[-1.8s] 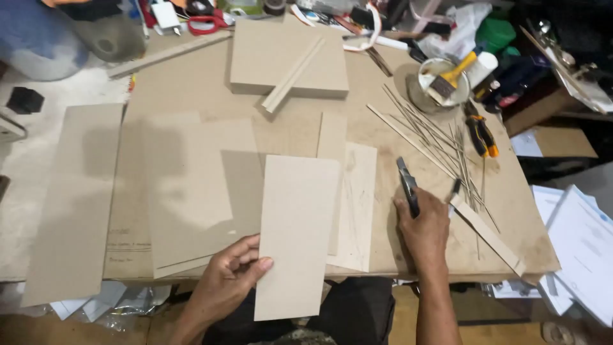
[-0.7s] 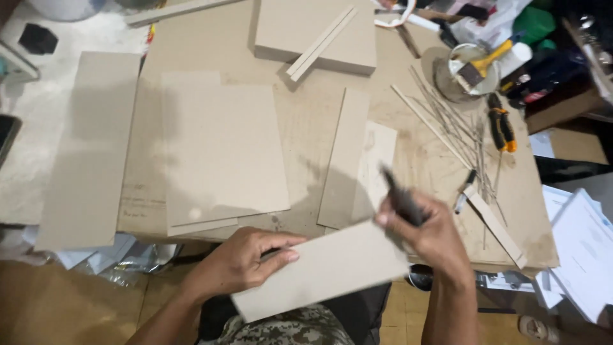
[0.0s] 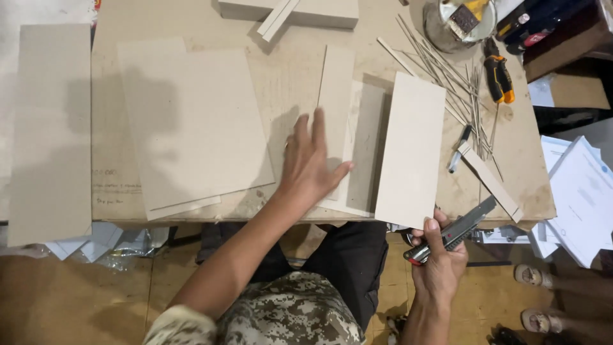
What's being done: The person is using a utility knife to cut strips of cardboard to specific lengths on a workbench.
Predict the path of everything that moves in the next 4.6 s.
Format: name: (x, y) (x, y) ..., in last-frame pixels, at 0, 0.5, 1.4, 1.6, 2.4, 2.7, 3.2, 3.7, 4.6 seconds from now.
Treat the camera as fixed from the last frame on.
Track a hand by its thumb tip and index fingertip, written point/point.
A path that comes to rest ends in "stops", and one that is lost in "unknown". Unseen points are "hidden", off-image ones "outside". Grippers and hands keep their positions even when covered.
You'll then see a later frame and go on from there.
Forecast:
black utility knife: (452, 231) (431, 228) (417, 178) (426, 145) (448, 147) stops
wide rectangular cardboard piece: (410, 150) (377, 161) (349, 140) stops
long narrow cardboard strip: (332, 110) (320, 115) (292, 136) (305, 131) (307, 180) (311, 175) (313, 166) (307, 162) (323, 129)
small cardboard gauge strip with pen marks: (490, 182) (490, 182) (490, 182) (490, 182) (490, 182) (490, 182) (490, 182) (483, 166) (409, 196)
left hand: (353, 164)/(318, 109) (302, 134)/(301, 129) (262, 168)/(254, 154) (274, 167)/(272, 157) (286, 194)/(295, 199) (291, 190)/(294, 199) (291, 192)/(290, 200) (286, 205)/(286, 190) (307, 184)/(293, 159)
right hand: (430, 220)/(436, 214) (401, 225)/(406, 215) (405, 185)/(421, 170) (419, 157)/(435, 142) (369, 215)/(373, 204) (372, 211)/(375, 202) (374, 209)/(377, 199) (481, 160)/(489, 144) (391, 197)/(391, 179)

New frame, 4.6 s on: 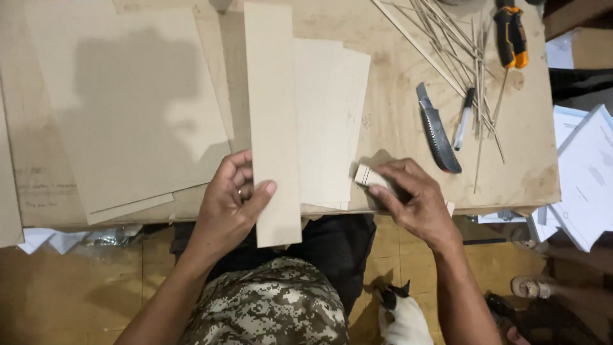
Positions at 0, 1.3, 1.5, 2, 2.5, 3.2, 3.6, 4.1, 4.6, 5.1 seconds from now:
long narrow cardboard strip: (274, 125) (294, 118) (299, 118) (305, 118) (306, 119) (324, 120) stops
left hand: (268, 184)/(255, 152) (302, 229)/(308, 193) (307, 224)/(313, 191) (321, 218)/(327, 192) (315, 220)/(320, 195) (329, 209)/(337, 191) (333, 210)/(339, 191) stops
right hand: (369, 192)/(370, 171) (359, 195)/(353, 176) stops

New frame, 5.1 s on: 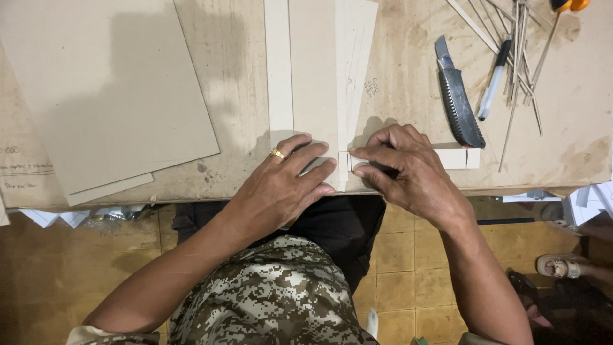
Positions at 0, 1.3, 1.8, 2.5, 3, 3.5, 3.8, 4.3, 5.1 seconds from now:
small cardboard gauge strip with pen marks: (409, 160) (408, 159) (414, 157) outside (401, 0) (402, 0) stops
left hand: (331, 191)/(332, 166) (333, 190)/(331, 164) (324, 164)/(338, 121) (326, 183)/(340, 82) (324, 179)/(339, 73) (323, 181)/(340, 82) (322, 179)/(339, 79) (323, 181)/(340, 84) (324, 189)/(335, 81)
right hand: (356, 176)/(350, 152) (357, 174)/(350, 152) (360, 168)/(354, 147) (353, 12)/outside (356, 19)/outside (354, 18)/outside (355, 17)/outside (353, 19)/outside (354, 24)/(348, 0)

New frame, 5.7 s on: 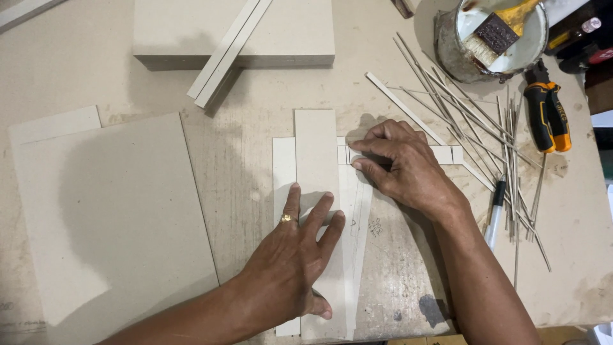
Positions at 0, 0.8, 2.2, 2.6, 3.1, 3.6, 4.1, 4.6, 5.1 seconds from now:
small cardboard gauge strip with pen marks: (400, 154) (400, 154) (411, 314) stops
left hand: (331, 322)/(340, 216) (329, 323)/(340, 216) (326, 315)/(337, 222) (326, 320)/(338, 221) (331, 320)/(337, 221) outside/(335, 228) stops
right hand: (356, 166)/(349, 144) (354, 168)/(349, 145) (365, 325)/(358, 301) stops

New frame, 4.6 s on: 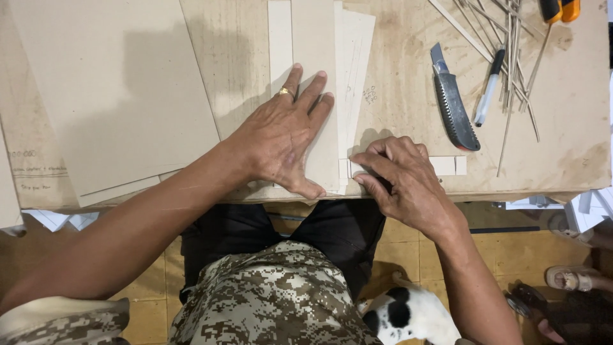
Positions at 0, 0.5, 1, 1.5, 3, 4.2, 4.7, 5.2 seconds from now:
small cardboard gauge strip with pen marks: (402, 167) (402, 167) (403, 167) (402, 166) (418, 77) (405, 9) stops
left hand: (319, 203)/(331, 94) (319, 205)/(331, 96) (318, 205)/(332, 95) (320, 203)/(332, 94) (330, 186)/(335, 81) (333, 194)/(338, 79) (332, 187)/(330, 36) (334, 196)/(335, 44)
right hand: (357, 181)/(352, 159) (357, 180)/(352, 159) (357, 180)/(352, 159) (357, 181)/(352, 159) (419, 88)/(426, 75) (361, 24)/(355, 4) (356, 23)/(350, 4) (356, 27)/(350, 7)

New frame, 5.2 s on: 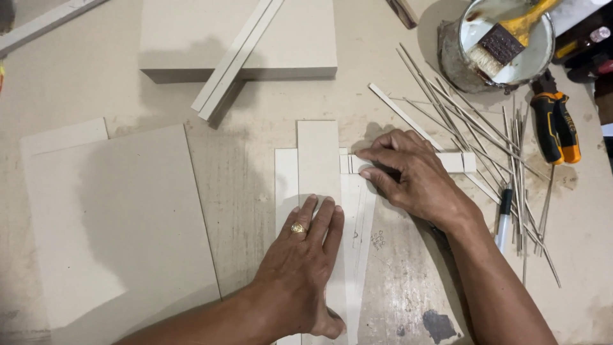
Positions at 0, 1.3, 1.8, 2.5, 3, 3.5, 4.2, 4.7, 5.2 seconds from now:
black utility knife: (447, 235) (447, 235) (447, 235) (447, 235) (447, 235) (447, 235) (447, 235) (447, 235) (392, 236)
small cardboard gauge strip with pen marks: (408, 163) (406, 164) (407, 164) (437, 273) (419, 339) (422, 343) outside (552, 319) (524, 312)
left hand: (341, 336)/(341, 212) (340, 339)/(349, 219) (340, 338)/(350, 221) (337, 329)/(342, 211) (342, 329)/(341, 212) (342, 328)/(340, 210) (338, 328)/(339, 214) (328, 294)/(335, 214) (329, 308)/(330, 206)
right hand: (361, 176)/(354, 152) (361, 175)/(354, 153) (361, 175)/(355, 153) (379, 288)/(371, 256) (372, 342)/(364, 312) (371, 336)/(364, 315) (370, 338)/(364, 313) (444, 259)/(463, 229) (383, 255)/(398, 215)

